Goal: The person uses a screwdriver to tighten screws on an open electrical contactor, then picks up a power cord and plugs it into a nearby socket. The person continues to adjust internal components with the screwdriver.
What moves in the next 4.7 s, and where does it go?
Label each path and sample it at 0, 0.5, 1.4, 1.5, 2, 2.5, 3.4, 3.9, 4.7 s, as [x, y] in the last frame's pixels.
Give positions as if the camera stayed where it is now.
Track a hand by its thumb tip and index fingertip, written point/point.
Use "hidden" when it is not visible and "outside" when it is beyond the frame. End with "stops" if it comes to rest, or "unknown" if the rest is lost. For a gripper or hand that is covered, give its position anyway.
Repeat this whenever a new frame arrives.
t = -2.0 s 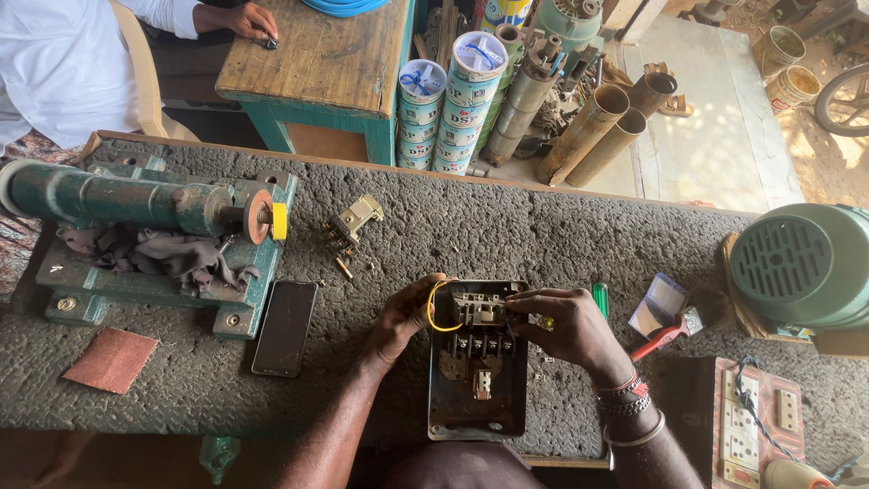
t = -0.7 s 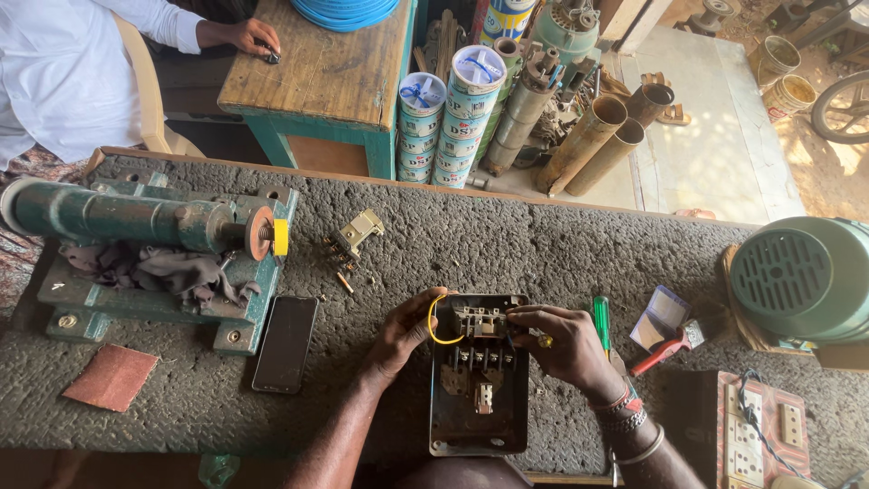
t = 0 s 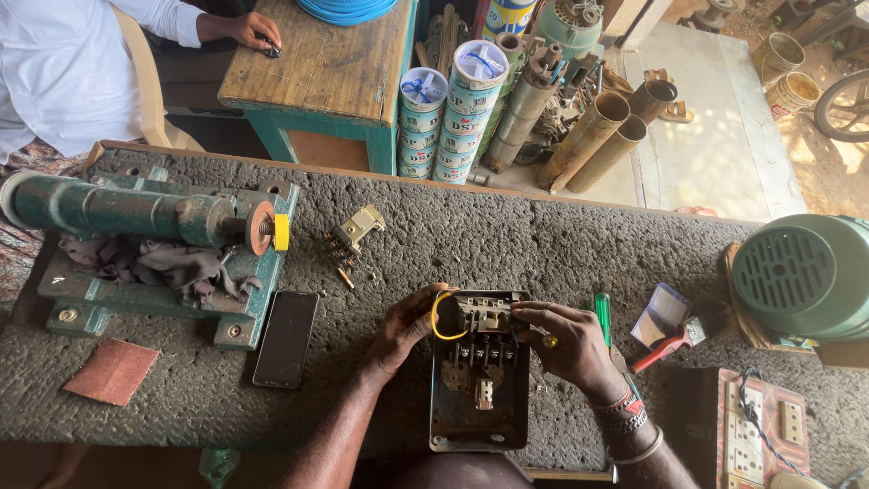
left hand: [436, 316]/[446, 289] [437, 315]/[444, 289] [441, 319]/[442, 286] [440, 318]/[437, 282] [427, 335]/[425, 287] [453, 377]/[457, 292] [443, 337]/[461, 294] [446, 342]/[462, 294] [453, 358]/[463, 298]
right hand: [517, 335]/[517, 313] [515, 336]/[512, 312] [512, 334]/[510, 310] [514, 335]/[509, 309] [509, 321]/[503, 298] [508, 365]/[487, 292] [491, 351]/[491, 293] [485, 353]/[496, 299] [557, 283]/[566, 259]

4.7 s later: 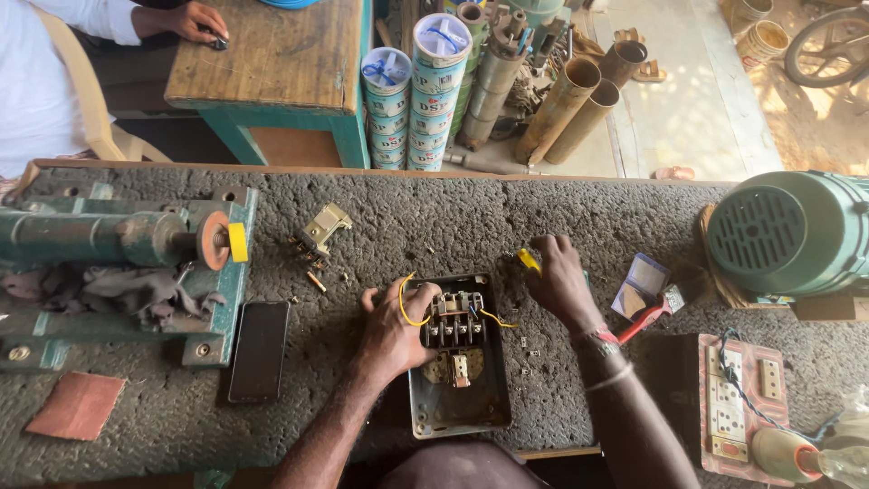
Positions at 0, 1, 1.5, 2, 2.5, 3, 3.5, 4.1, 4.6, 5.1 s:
open black metal contactor box: [458, 356] [448, 347] [450, 340] [450, 336] [452, 340] [449, 339] stops
long screwdriver with green handle and yellow shaft: hidden [663, 381] [594, 376] [559, 358] [562, 371] [561, 345] [567, 352] [547, 335] [537, 337] [553, 347]
left hand: [433, 351]/[436, 290] [423, 343]/[429, 287] [424, 344]/[429, 287] [423, 338]/[430, 284] [425, 339]/[432, 287] [437, 358]/[443, 292] [429, 327]/[447, 294] stops
right hand: [532, 264]/[540, 239] [702, 398]/[662, 390] [644, 387]/[604, 389] [603, 372]/[604, 364] [664, 387]/[622, 377] [675, 372]/[630, 357] [690, 372]/[648, 348] [662, 353]/[625, 325] [642, 362]/[603, 339] [629, 369]/[595, 357]

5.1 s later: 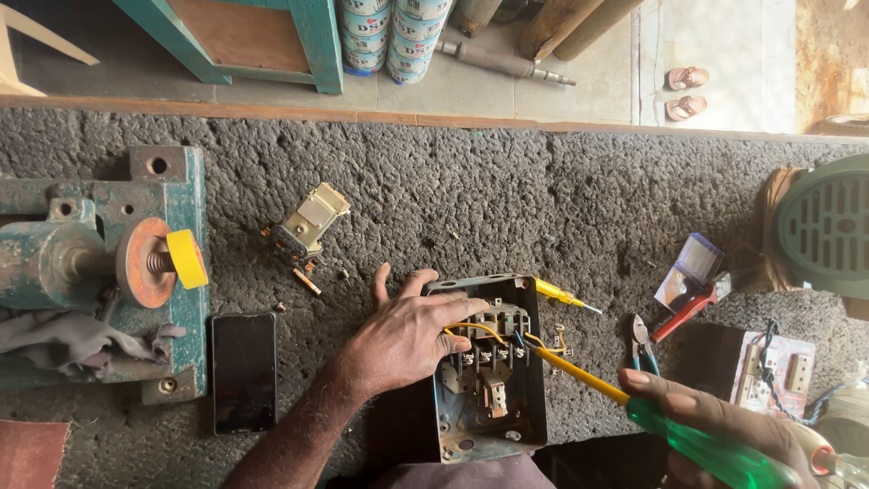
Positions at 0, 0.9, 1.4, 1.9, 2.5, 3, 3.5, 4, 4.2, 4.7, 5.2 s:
long screwdriver with green handle and yellow shaft: [634, 406] [636, 408] [632, 414] [627, 410] [628, 405] [743, 468] [650, 425] [613, 411] [605, 399] [599, 410] [607, 415]
right hand: [717, 433]/[668, 402] [756, 464]/[674, 398] [746, 469]/[679, 414] [698, 488]/[678, 377] [782, 474]/[667, 384] outside/[727, 421] [828, 488]/[688, 406] [756, 481]/[640, 399] [749, 469]/[642, 359] outside/[656, 415] outside/[667, 426]

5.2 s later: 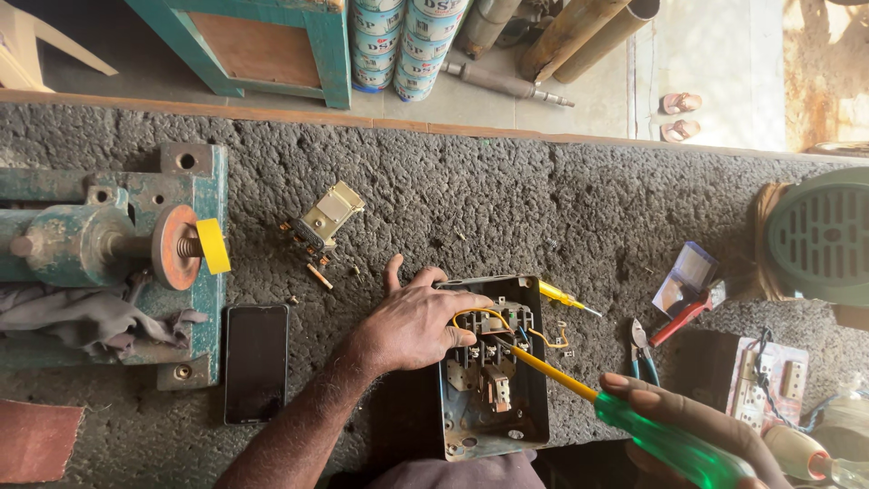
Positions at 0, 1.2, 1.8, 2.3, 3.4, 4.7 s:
long screwdriver with green handle and yellow shaft: [604, 403] [573, 391] [602, 422] [597, 421] [602, 438] [657, 442]
right hand: [755, 466]/[661, 414] [714, 461]/[626, 393] [645, 410]/[609, 407] [661, 407]/[635, 394] [585, 429]/[711, 479] outside/[706, 415]

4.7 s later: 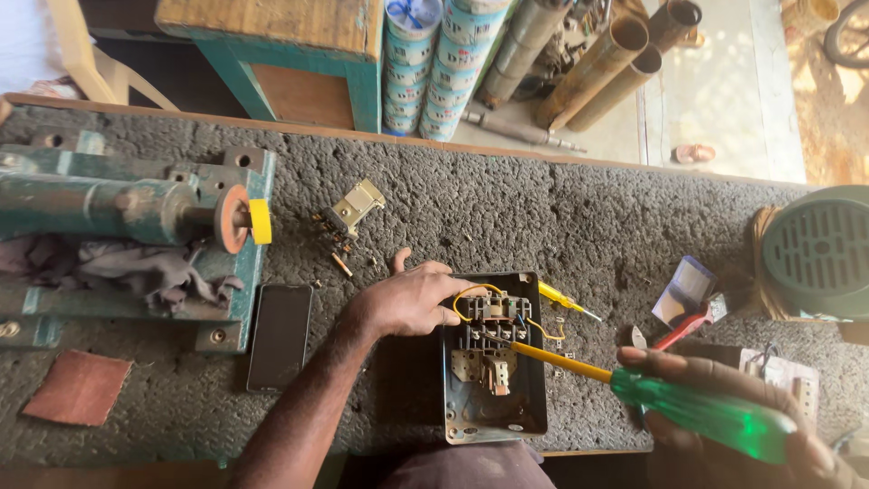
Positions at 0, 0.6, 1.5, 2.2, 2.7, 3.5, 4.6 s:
open black metal contactor box: [493, 357] [490, 343] [489, 342] [489, 345] [497, 349] [498, 354] [514, 344]
long screwdriver with green handle and yellow shaft: [621, 382] [576, 391] [551, 361] [551, 351] [543, 332] outside [619, 289]
left hand: [457, 325]/[482, 290] [454, 324]/[475, 291] [443, 301]/[468, 287] [442, 304]/[468, 285] [443, 300]/[468, 289] [512, 308]/[530, 291] [519, 301]/[516, 295]
right hand: [808, 421]/[665, 358] [642, 426]/[621, 392] [659, 412]/[598, 374] [664, 386]/[614, 355] [562, 330]/[567, 322] [762, 455]/[777, 438] [615, 295]/[617, 280]

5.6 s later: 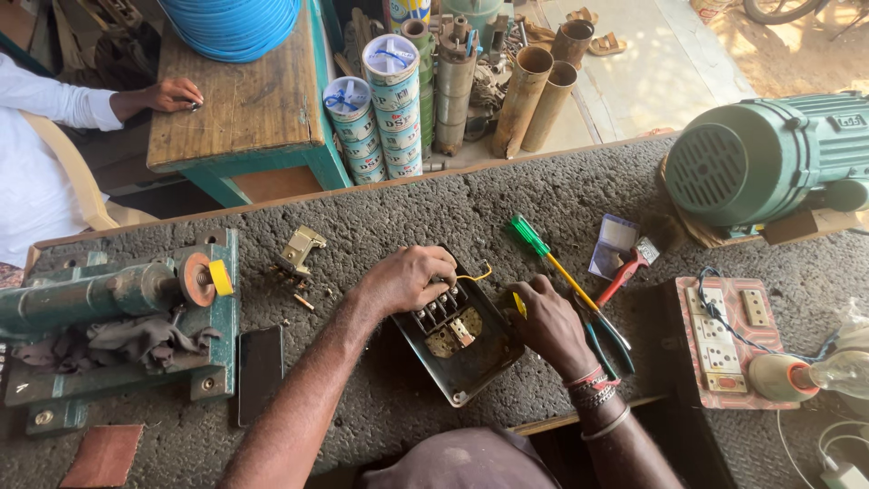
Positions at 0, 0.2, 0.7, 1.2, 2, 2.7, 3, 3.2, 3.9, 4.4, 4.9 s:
small yellow tester screwdriver: [520, 304] [520, 295] [522, 303] [484, 315] [481, 316] [474, 307] [471, 305] [466, 303] [461, 305] [463, 304] [470, 303]
left hand: [448, 290]/[450, 286] [446, 288]/[448, 284] [448, 282]/[447, 283] [442, 267]/[451, 280] [446, 267]/[449, 283] [449, 272]/[449, 283] [446, 271]/[447, 283] [446, 271]/[450, 280] [453, 272]/[449, 280] stops
right hand: [509, 309]/[511, 287] [509, 304]/[518, 279] [530, 321]/[538, 307] [497, 337]/[492, 307] [490, 335]/[486, 306] [481, 333]/[480, 299] [481, 329]/[487, 306] [480, 321]/[464, 292] [462, 323]/[462, 295] [470, 320]/[455, 287] [474, 312]/[470, 293]

